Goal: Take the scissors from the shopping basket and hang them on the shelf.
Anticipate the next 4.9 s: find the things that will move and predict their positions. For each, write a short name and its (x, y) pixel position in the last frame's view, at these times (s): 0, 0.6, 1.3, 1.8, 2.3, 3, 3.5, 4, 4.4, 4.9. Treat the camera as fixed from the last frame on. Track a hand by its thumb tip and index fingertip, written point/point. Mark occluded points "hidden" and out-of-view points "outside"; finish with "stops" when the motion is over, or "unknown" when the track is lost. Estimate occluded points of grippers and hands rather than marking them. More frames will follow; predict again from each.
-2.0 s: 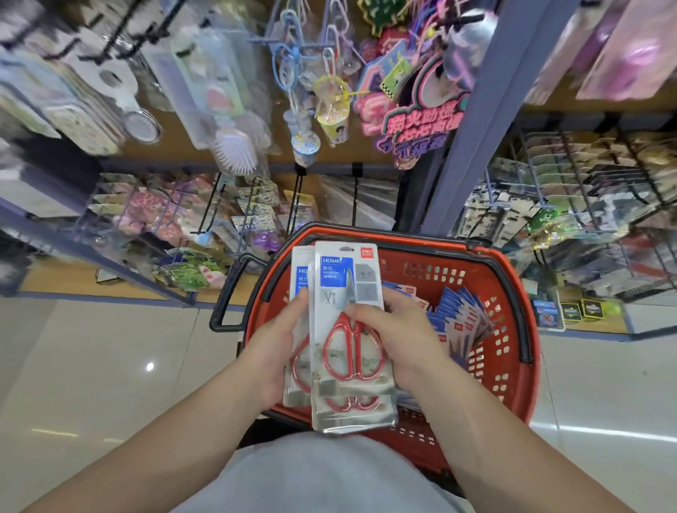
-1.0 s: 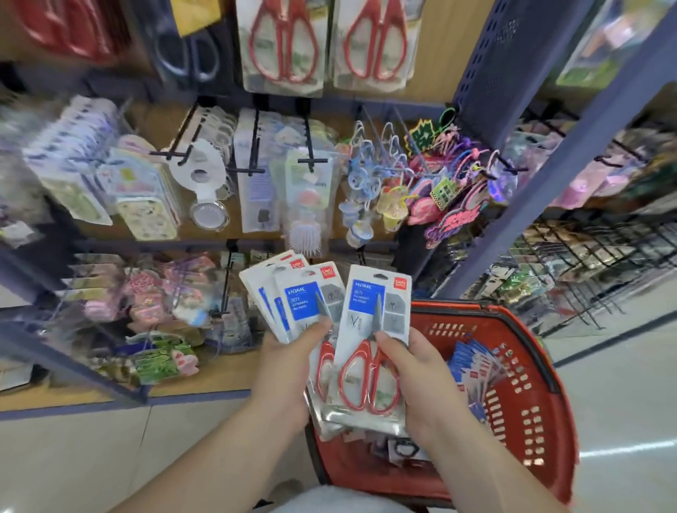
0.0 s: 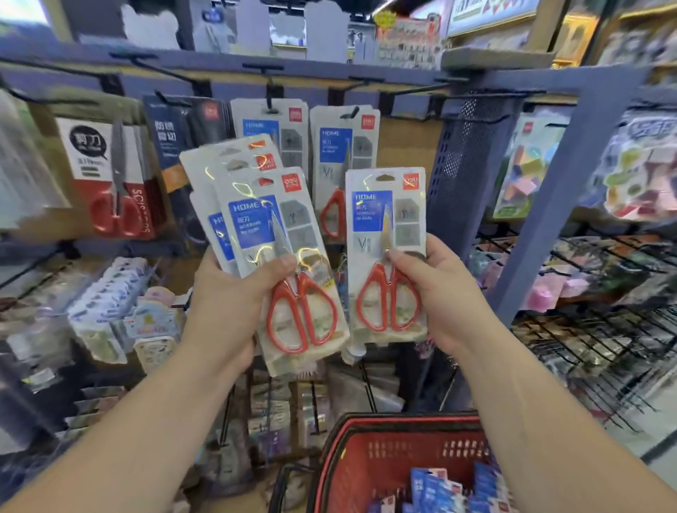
red-handled scissors pack: (387, 256) (350, 183) (340, 173) (341, 167) (341, 167) hidden hidden hidden hidden hidden
red-handled scissors pack: (286, 270) (263, 245) (276, 254) (288, 280) (329, 285) (354, 186) (348, 177) (339, 166) stops
red-handled scissors pack: hidden hidden hidden hidden (268, 297) (248, 294) (253, 284) (259, 290) (289, 286) (331, 284)
red-handled scissors pack: (222, 227) (199, 209) (209, 228) (224, 259) hidden hidden hidden hidden hidden hidden
left hand: (291, 265)/(272, 234) (277, 246)/(255, 214) (279, 258)/(259, 230) (293, 284)/(283, 256) (293, 294)/(289, 269) (265, 286)/(246, 261) (268, 282)/(248, 254) (273, 285)/(262, 258) (291, 287)/(286, 264) (282, 294)/(272, 269)
right hand: (390, 253)/(383, 238) (360, 179)/(353, 178) (352, 172)/(355, 163) (278, 340)/(302, 268) (314, 322)/(338, 287) (355, 215)/(362, 198) (341, 201)/(364, 208) (289, 283)/(310, 256) (291, 344)/(313, 301) (333, 307)/(337, 292)

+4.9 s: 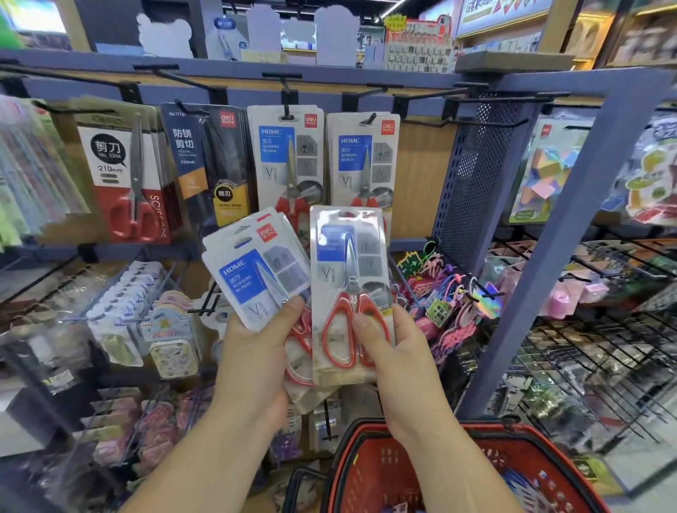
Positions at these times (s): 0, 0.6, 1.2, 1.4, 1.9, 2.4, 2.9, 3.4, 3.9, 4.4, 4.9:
red-handled scissors pack: (351, 294) (369, 188) (360, 182) (359, 182) (353, 175) (353, 175) (353, 175) hidden hidden hidden hidden
red-handled scissors pack: (273, 296) (266, 285) (264, 284) (260, 286) (269, 290) (328, 289) (369, 228) (370, 190) (363, 185) stops
red-handled scissors pack: hidden hidden hidden hidden hidden (266, 289) (274, 294) (270, 282) (271, 280) (299, 286) (355, 267)
left hand: (299, 301)/(288, 276) (284, 284)/(265, 256) (280, 286)/(262, 261) (277, 288)/(260, 261) (290, 291)/(277, 264) (296, 295)/(289, 269) (281, 295)/(274, 266) (276, 284)/(265, 256) (278, 284)/(270, 254) (309, 294)/(304, 264) (323, 301)/(312, 269)
right hand: (351, 315)/(354, 300) (375, 207)/(378, 233) (364, 214)/(383, 226) (362, 210)/(380, 221) (312, 296)/(340, 258) (328, 322)/(344, 291) (377, 271)/(387, 254) (373, 224)/(382, 218) (364, 219)/(393, 224) (305, 337)/(339, 287) (357, 292)/(367, 296)

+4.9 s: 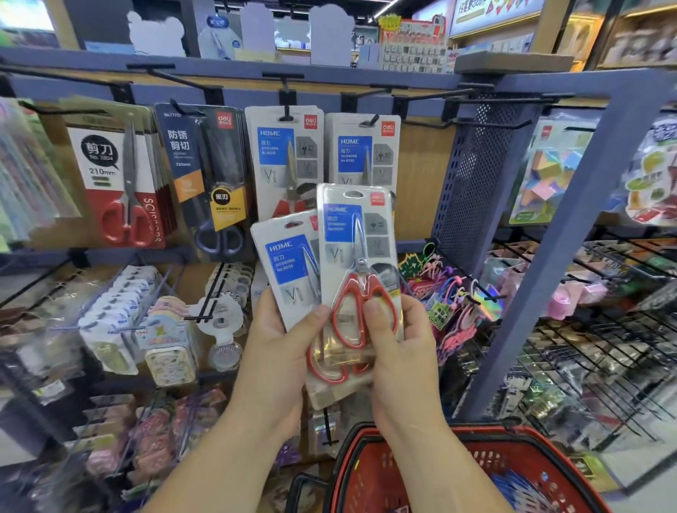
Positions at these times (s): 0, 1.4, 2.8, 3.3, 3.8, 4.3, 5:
red-handled scissors pack: (360, 273) (365, 185) (338, 191) hidden hidden hidden hidden
red-handled scissors pack: (301, 296) (295, 284) (383, 193) (392, 204) (394, 207) (390, 206) hidden
red-handled scissors pack: hidden (236, 258) (274, 247) (348, 185) (355, 194) (361, 186) (362, 187)
left hand: (327, 308)/(314, 275) (294, 287)/(282, 255) (264, 270)/(268, 255) (330, 197)/(337, 191) (334, 200)/(343, 197) (347, 202)/(341, 232) (353, 339)/(331, 322)
right hand: (362, 299)/(371, 302) (373, 241)/(389, 243) (407, 223)/(406, 224) (409, 233)/(402, 231) (410, 237)/(403, 230) (391, 224)/(377, 219) (450, 361)/(453, 358)

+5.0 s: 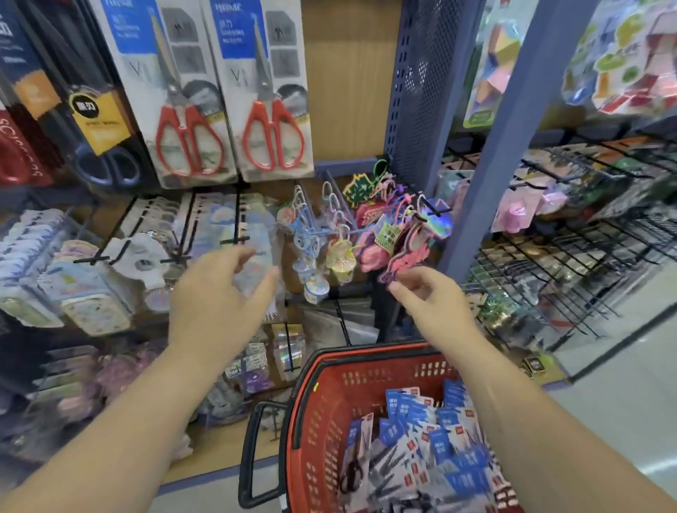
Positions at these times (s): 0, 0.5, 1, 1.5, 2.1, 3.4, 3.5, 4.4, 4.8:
black-handled scissors pack: hidden (409, 458) (399, 466) (400, 478) (405, 490) (414, 452) (404, 450) (387, 446) (379, 433)
stack of black-handled scissors packs: (460, 407) (460, 407) (460, 407) (460, 407) (460, 407) (460, 407) (460, 407) (446, 410) (448, 384)
left hand: (274, 269)/(252, 253) (399, 457)/(373, 420) (398, 479)/(385, 427) (415, 483)/(390, 450) (414, 505)/(403, 469) (423, 444)/(415, 429) (417, 447)/(404, 432) (397, 450)/(389, 431) (392, 438)/(381, 418)
right hand: (391, 284)/(394, 281) (493, 435)/(491, 417) (511, 450)/(506, 425) (503, 449)/(504, 429) (506, 448)/(504, 425) (438, 430)/(434, 429) (463, 419)/(469, 422) (452, 421)/(453, 426) (460, 395)/(460, 399)

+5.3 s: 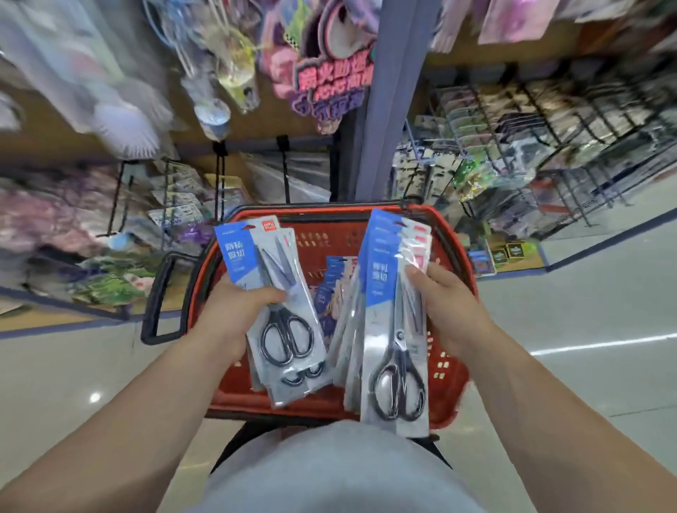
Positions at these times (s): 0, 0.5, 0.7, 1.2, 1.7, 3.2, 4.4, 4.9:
black-handled scissors pack: (397, 333) (376, 341) (369, 299) (267, 316) (180, 304) (146, 318) outside hidden
black-handled scissors pack: (272, 307) (283, 343) (258, 301) hidden hidden outside outside outside
stack of black-handled scissors packs: (360, 328) (334, 335) (319, 297) (228, 312) (166, 302) (71, 274) outside outside
left hand: (291, 300)/(281, 276) (298, 326)/(292, 306) (276, 283)/(272, 263) (206, 253)/(244, 267) (182, 288)/(195, 274) (117, 297)/(156, 285) outside outside
right hand: (407, 271)/(393, 272) (362, 332)/(358, 309) (352, 287)/(352, 262) (276, 303)/(284, 281) (216, 292)/(228, 273) (184, 302)/(209, 276) outside unknown

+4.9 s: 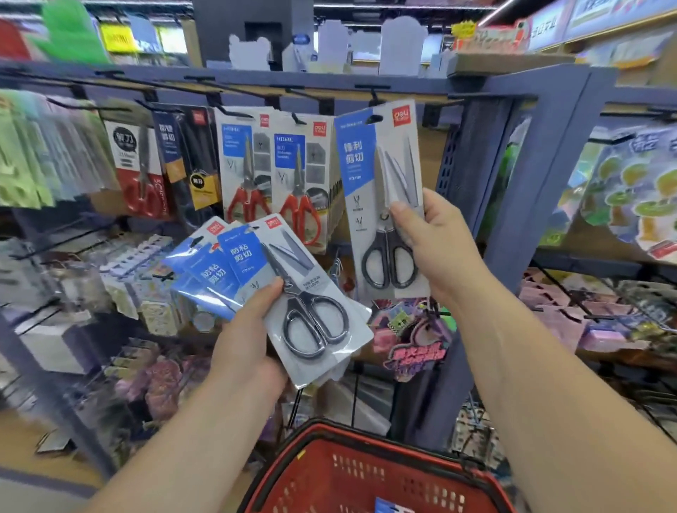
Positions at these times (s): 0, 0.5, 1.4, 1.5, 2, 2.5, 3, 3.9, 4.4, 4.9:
black-handled scissors pack: (383, 201) (368, 191) (352, 178) (352, 178) (352, 178) (352, 178) hidden hidden hidden hidden
black-handled scissors pack: (296, 299) (275, 281) (275, 317) (281, 323) (335, 306) (370, 229) (365, 198) (347, 175) stops
black-handled scissors pack: hidden hidden hidden hidden (267, 326) (270, 312) (268, 299) (285, 315) (307, 323) (355, 297)
stack of black-handled scissors packs: (249, 288) (237, 278) (233, 300) (235, 299) (235, 316) (231, 297) (228, 287) (247, 295) (261, 298) (279, 322)
left hand: (286, 280)/(293, 273) (271, 268)/(277, 264) (282, 300)/(285, 295) (287, 300)/(283, 292) (285, 315)/(272, 297) (271, 301)/(261, 281) (266, 285)/(254, 264) (286, 299)/(285, 280) (310, 308)/(304, 281) (295, 308)/(286, 287)
right hand: (394, 203)/(384, 196) (375, 192)/(379, 210) (280, 356)/(304, 302) (292, 361)/(304, 315) (332, 339)/(344, 314) (384, 260)/(381, 249) (376, 227)/(376, 227) (299, 334)/(315, 295) (311, 360)/(329, 315) (350, 329)/(363, 311)

